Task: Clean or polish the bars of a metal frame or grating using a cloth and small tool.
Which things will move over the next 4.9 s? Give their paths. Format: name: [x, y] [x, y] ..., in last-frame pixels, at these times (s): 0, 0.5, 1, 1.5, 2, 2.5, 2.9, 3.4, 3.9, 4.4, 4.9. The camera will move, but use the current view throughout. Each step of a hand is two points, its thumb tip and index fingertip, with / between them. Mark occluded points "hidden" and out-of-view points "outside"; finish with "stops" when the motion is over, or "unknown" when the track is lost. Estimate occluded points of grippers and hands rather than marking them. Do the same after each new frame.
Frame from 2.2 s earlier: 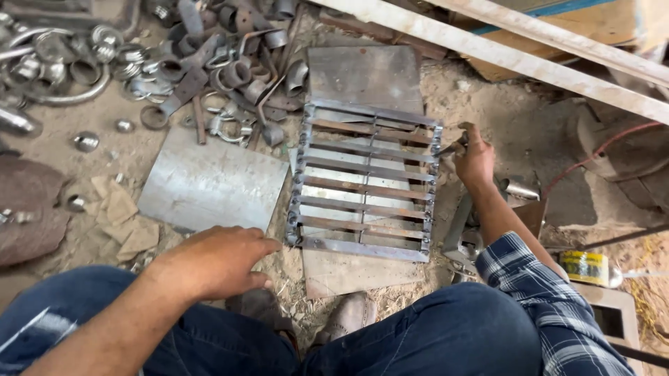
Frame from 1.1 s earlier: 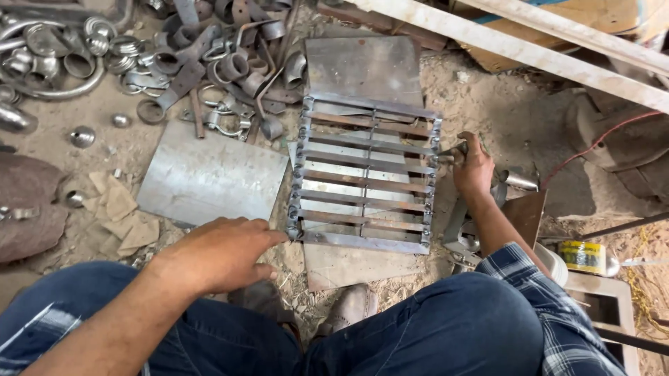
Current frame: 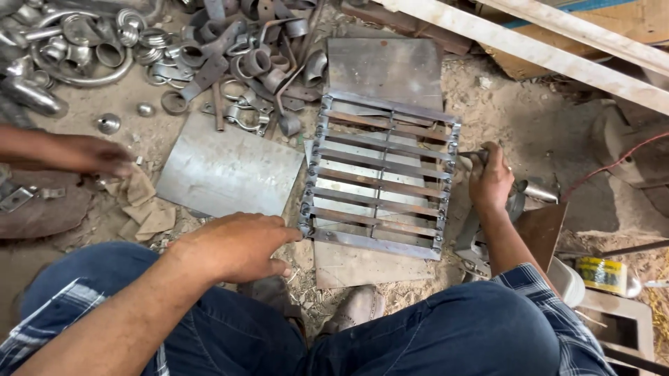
small dark metal chisel: [474, 156] [471, 157] [476, 159] [470, 158] [465, 159] [464, 161] [480, 160] [476, 159] [474, 159] [477, 161] [469, 179]
right hand: [473, 157]/[480, 145] [470, 160]/[478, 152] [470, 161]/[480, 154] [470, 159]/[481, 151] [469, 161]/[479, 153] [467, 164]/[477, 155] [476, 163]/[485, 153] [473, 161]/[482, 149] [476, 159]/[479, 146] [478, 164]/[484, 151] [476, 179]/[488, 168]

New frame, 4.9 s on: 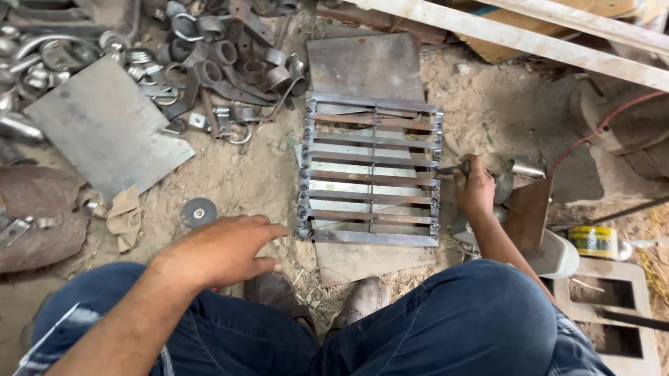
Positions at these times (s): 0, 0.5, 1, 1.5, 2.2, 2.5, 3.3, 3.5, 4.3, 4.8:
small dark metal chisel: [456, 169] [452, 168] [457, 169] [461, 169] [450, 172] [449, 168] [454, 173] [466, 164] [461, 176] [451, 186]
right hand: [462, 169]/[473, 157] [451, 172]/[457, 162] [459, 177]/[461, 162] [457, 173]/[465, 161] [455, 171]/[455, 158] [454, 169]/[456, 150] [461, 165]/[465, 149] [465, 161]/[469, 150] [454, 180]/[464, 168] [447, 189]/[455, 178]

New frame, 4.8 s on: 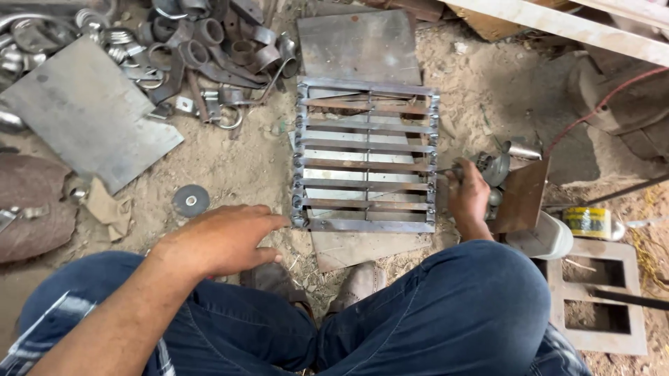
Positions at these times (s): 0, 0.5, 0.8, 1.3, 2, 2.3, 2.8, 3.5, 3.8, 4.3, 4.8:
small dark metal chisel: [452, 171] [453, 171] [459, 166] [453, 184] [454, 173] [453, 173] [449, 179] [457, 187] [459, 185] [452, 202] [463, 182]
right hand: [448, 174]/[456, 163] [451, 174]/[459, 163] [455, 170]/[464, 158] [453, 186]/[458, 174] [454, 174]/[465, 165] [454, 174]/[463, 166] [454, 176]/[462, 166] [454, 188]/[463, 180] [453, 187]/[464, 179] [455, 197]/[467, 189] [459, 184]/[463, 174]

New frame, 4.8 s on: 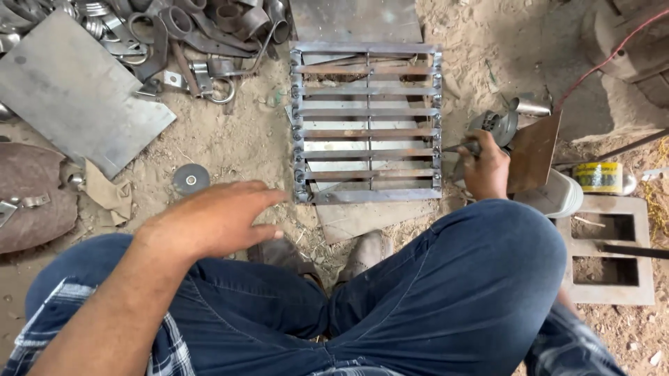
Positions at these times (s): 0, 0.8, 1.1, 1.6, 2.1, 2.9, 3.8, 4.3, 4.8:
small dark metal chisel: [464, 147] [456, 158] [451, 160] [425, 168] [384, 184] [297, 174] [291, 161] [289, 217] [279, 215]
left hand: [278, 227]/[289, 189] [279, 229]/[287, 189] [276, 231]/[286, 192] [276, 232]/[287, 192] [271, 225]/[282, 194] [211, 151]/[225, 128] [226, 135]/[236, 120] [245, 139]/[240, 123] [248, 143]/[242, 120]
right hand: [460, 150]/[464, 139] [454, 159]/[459, 148] [449, 162]/[454, 149] [422, 169]/[432, 158] [385, 184]/[392, 171] [300, 175]/[293, 155] [300, 168]/[293, 157] [293, 222]/[285, 211] [281, 216]/[278, 203]

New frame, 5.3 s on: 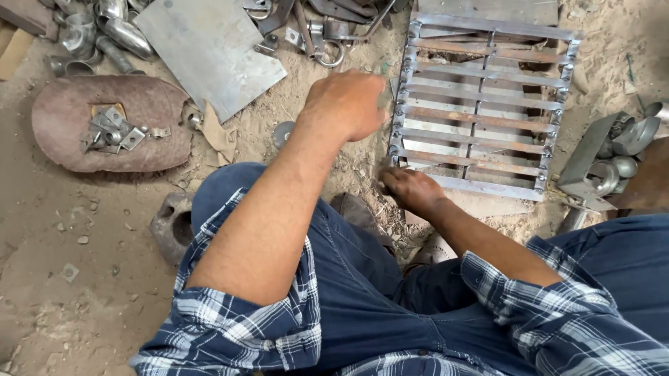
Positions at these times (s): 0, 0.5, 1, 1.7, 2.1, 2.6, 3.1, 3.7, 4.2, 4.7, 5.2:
small dark metal chisel: [386, 184] [404, 125] [406, 140] [413, 112] [408, 114] [404, 136] [409, 110] [406, 122] [416, 105] [405, 119] [413, 108]
right hand: [383, 189]/[377, 176] [406, 128]/[412, 110] [403, 141]/[405, 118] [411, 112]/[416, 95] [406, 116]/[410, 98] [406, 128]/[412, 110] [407, 109]/[414, 94] [409, 117]/[411, 101] [413, 115]/[416, 100] [407, 119]/[411, 97] [412, 108]/[416, 92]

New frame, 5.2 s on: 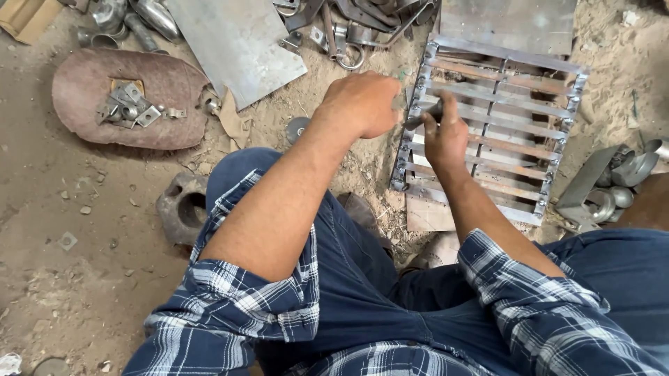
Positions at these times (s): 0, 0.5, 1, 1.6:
small dark metal chisel: [426, 116] [415, 138] [436, 104] [413, 138]
right hand: [426, 116]/[431, 101] [417, 130]/[425, 111] [438, 103]/[450, 79] [416, 131]/[423, 107]

